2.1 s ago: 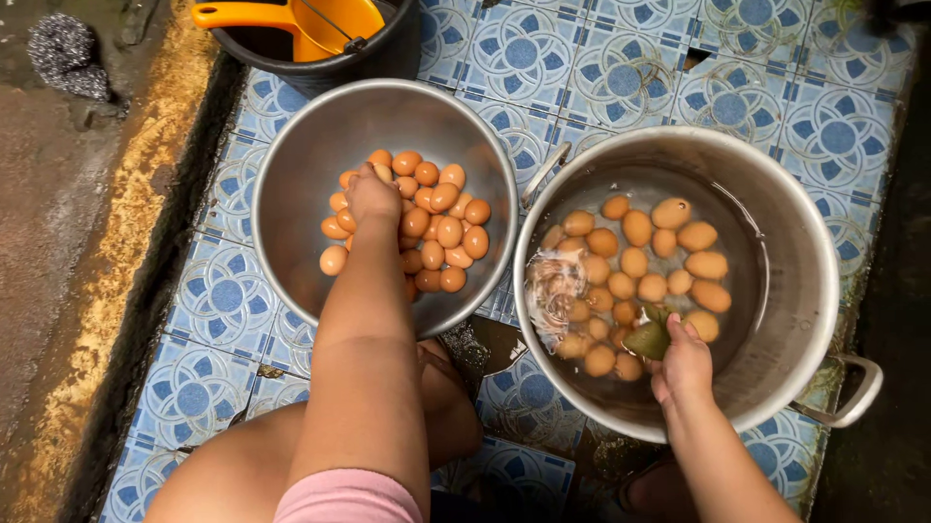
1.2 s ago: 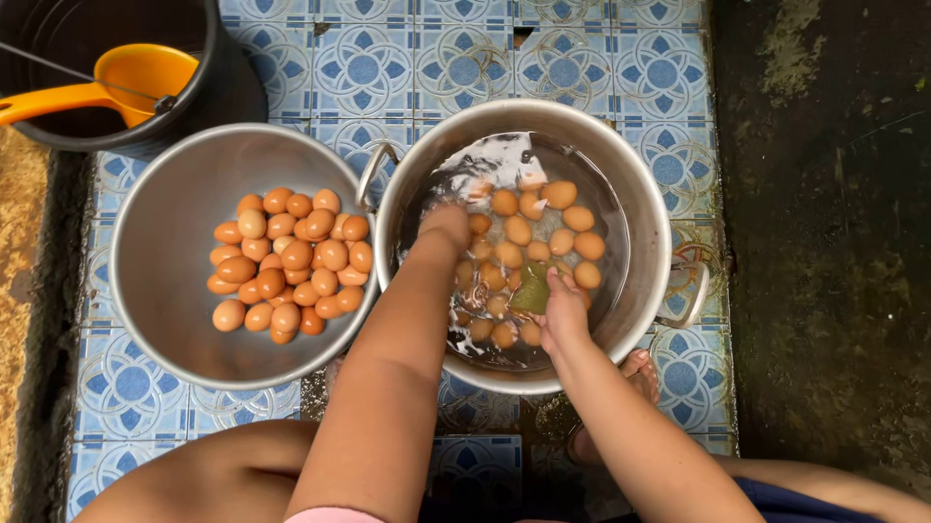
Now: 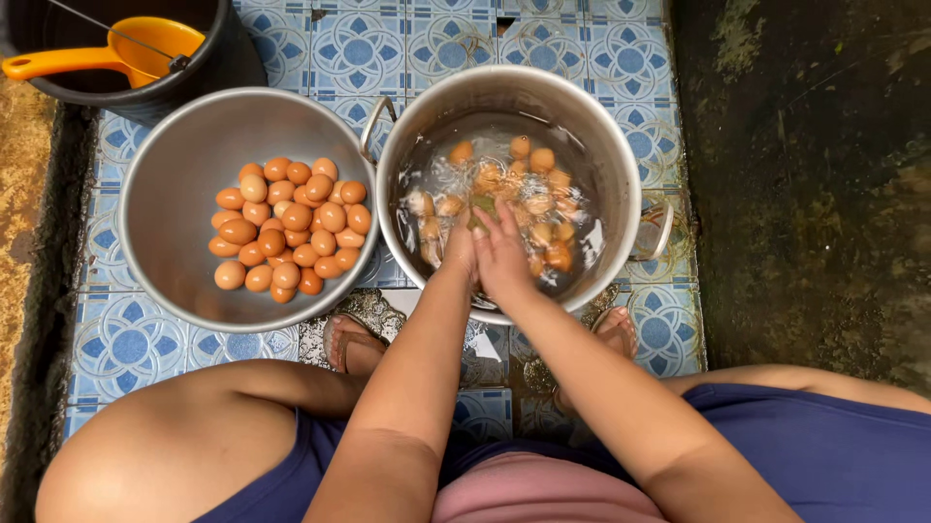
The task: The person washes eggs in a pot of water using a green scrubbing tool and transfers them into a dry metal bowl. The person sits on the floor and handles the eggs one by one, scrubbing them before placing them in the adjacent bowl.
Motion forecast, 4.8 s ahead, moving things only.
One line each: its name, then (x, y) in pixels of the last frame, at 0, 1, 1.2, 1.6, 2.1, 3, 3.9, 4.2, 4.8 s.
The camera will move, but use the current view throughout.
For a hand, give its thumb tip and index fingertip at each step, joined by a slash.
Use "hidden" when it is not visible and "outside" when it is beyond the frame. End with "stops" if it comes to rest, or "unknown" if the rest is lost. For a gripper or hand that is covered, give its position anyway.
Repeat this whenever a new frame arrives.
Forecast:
green scrubbing pad: (483, 208) (519, 218) (488, 197) (501, 239) (473, 207) (509, 210) (533, 222) (468, 206) (523, 255)
left hand: (475, 193)/(494, 196) (472, 202)/(484, 217) (467, 203)/(484, 211) (452, 199)/(472, 212) (462, 197)/(482, 206) (461, 196)/(474, 208) (463, 188)/(477, 201) (466, 191)/(483, 199) (445, 200)/(451, 219)
right hand: (534, 181)/(535, 172) (539, 189)/(547, 193) (477, 220)/(475, 202) (495, 227)/(497, 234) (473, 229)/(469, 206) (522, 195)/(522, 198) (543, 203)/(556, 213) (467, 233)/(466, 210) (516, 231)/(521, 237)

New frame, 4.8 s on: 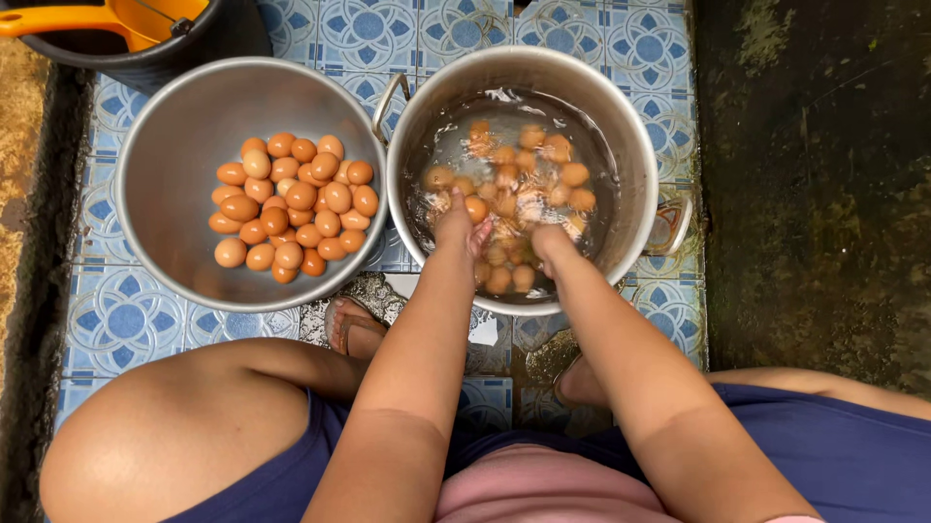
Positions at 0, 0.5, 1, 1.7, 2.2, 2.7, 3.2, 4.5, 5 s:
green scrubbing pad: (529, 247) (529, 232) (529, 215) (511, 250) (534, 226) (535, 226) (545, 221) (539, 202) (498, 183)
brown egg: (474, 209) (497, 217) (490, 210) (474, 193) (318, 170) hidden hidden hidden hidden
brown egg: hidden hidden hidden hidden hidden hidden hidden (487, 193) (500, 213)
left hand: (454, 186)/(459, 207) (488, 191)/(501, 208) (487, 189)/(479, 199) (456, 177)/(464, 185) (336, 163)/(308, 161) (367, 219)/(340, 205) (411, 130)/(408, 134) (488, 172)/(493, 183) (495, 183)/(503, 196)
right hand: (524, 222)/(529, 229) (487, 206)/(482, 196) (533, 192)/(540, 199) (510, 229)/(508, 229) (534, 206)/(529, 208) (540, 203)/(534, 209) (552, 203)/(562, 204) (547, 195)/(552, 185) (503, 184)/(495, 174)

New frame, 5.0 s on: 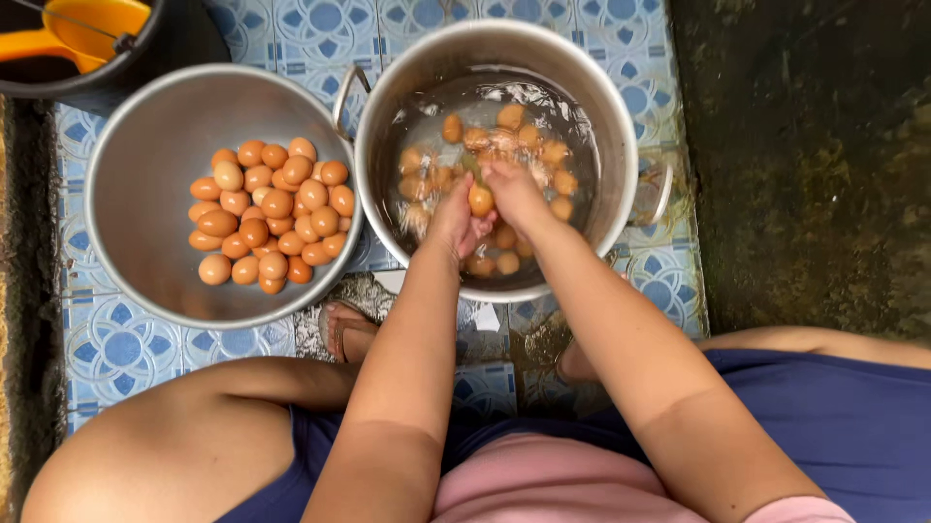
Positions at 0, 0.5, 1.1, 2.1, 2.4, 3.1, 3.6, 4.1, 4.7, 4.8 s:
green scrubbing pad: (474, 169) (494, 172) (462, 190) (450, 191) (461, 182) (472, 183) (473, 189) (492, 186) (503, 206) (505, 209)
brown egg: (480, 199) (482, 193) hidden hidden (472, 211) (465, 195) (449, 182) (465, 194) (448, 187) (448, 187)
left hand: (472, 169)/(482, 181) (473, 169)/(483, 182) (458, 178)/(472, 184) (457, 177)/(469, 186) (466, 180)/(475, 187) (460, 174)/(467, 186) (437, 165)/(456, 177) (450, 170)/(468, 180) (430, 167)/(448, 178) (431, 168)/(447, 181)
right hand: (479, 169)/(470, 160) (490, 167)/(489, 164) (470, 204)/(464, 190) (468, 207)/(458, 188) (470, 178)/(458, 173) (492, 182)/(482, 164) (477, 207)/(464, 181) (500, 162)/(502, 149) (484, 209)/(467, 190) (511, 193)/(505, 190)

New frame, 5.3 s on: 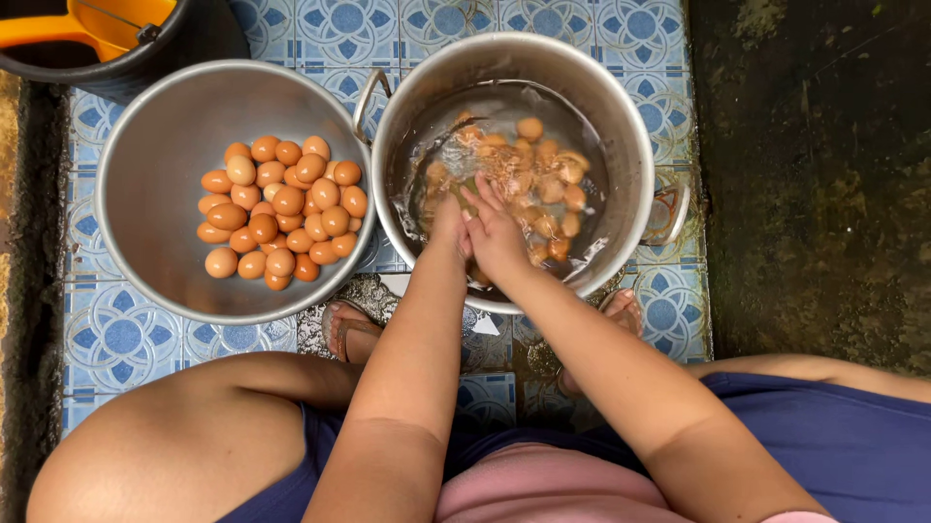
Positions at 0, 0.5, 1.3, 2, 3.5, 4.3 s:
green scrubbing pad: (467, 196) (501, 208) (518, 215) (533, 220) (548, 218) (483, 204)
brown egg: (464, 191) (469, 194) (444, 185) (259, 209) hidden hidden
left hand: (467, 180)/(478, 187) (451, 170)/(466, 186) (465, 170)/(456, 180) (294, 208)/(274, 211) (492, 226)/(483, 219) (485, 192)/(494, 194)
right hand: (467, 209)/(464, 180) (505, 209)/(496, 199) (504, 237)/(502, 231) (538, 196)/(533, 201) (569, 203)/(566, 208) (482, 220)/(479, 191)

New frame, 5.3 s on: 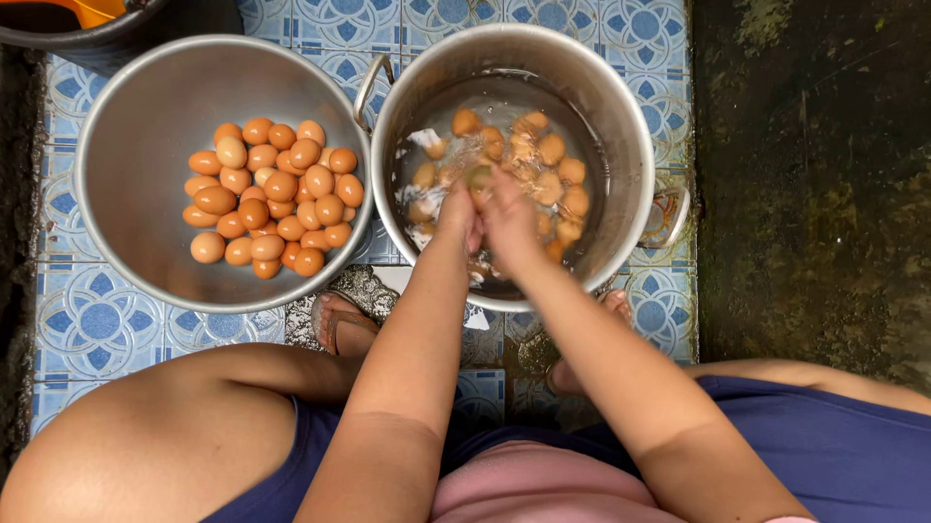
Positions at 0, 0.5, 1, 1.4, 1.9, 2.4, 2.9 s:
green scrubbing pad: (482, 180) (478, 209) (511, 197) (485, 178) (532, 201) (466, 175) (523, 198)
brown egg: hidden (462, 183) (474, 199) (478, 201) (471, 193) stops
left hand: (467, 173)/(479, 182) (448, 173)/(466, 181) (456, 169)/(474, 193) (472, 173)/(486, 192) (457, 176)/(464, 188) (472, 173)/(484, 188) (459, 172)/(467, 189)
right hand: (491, 187)/(484, 187) (484, 219)/(471, 205) (521, 180)/(522, 183) (483, 184)/(473, 172) (545, 186)/(549, 183) (477, 185)/(469, 180) (527, 185)/(528, 188)

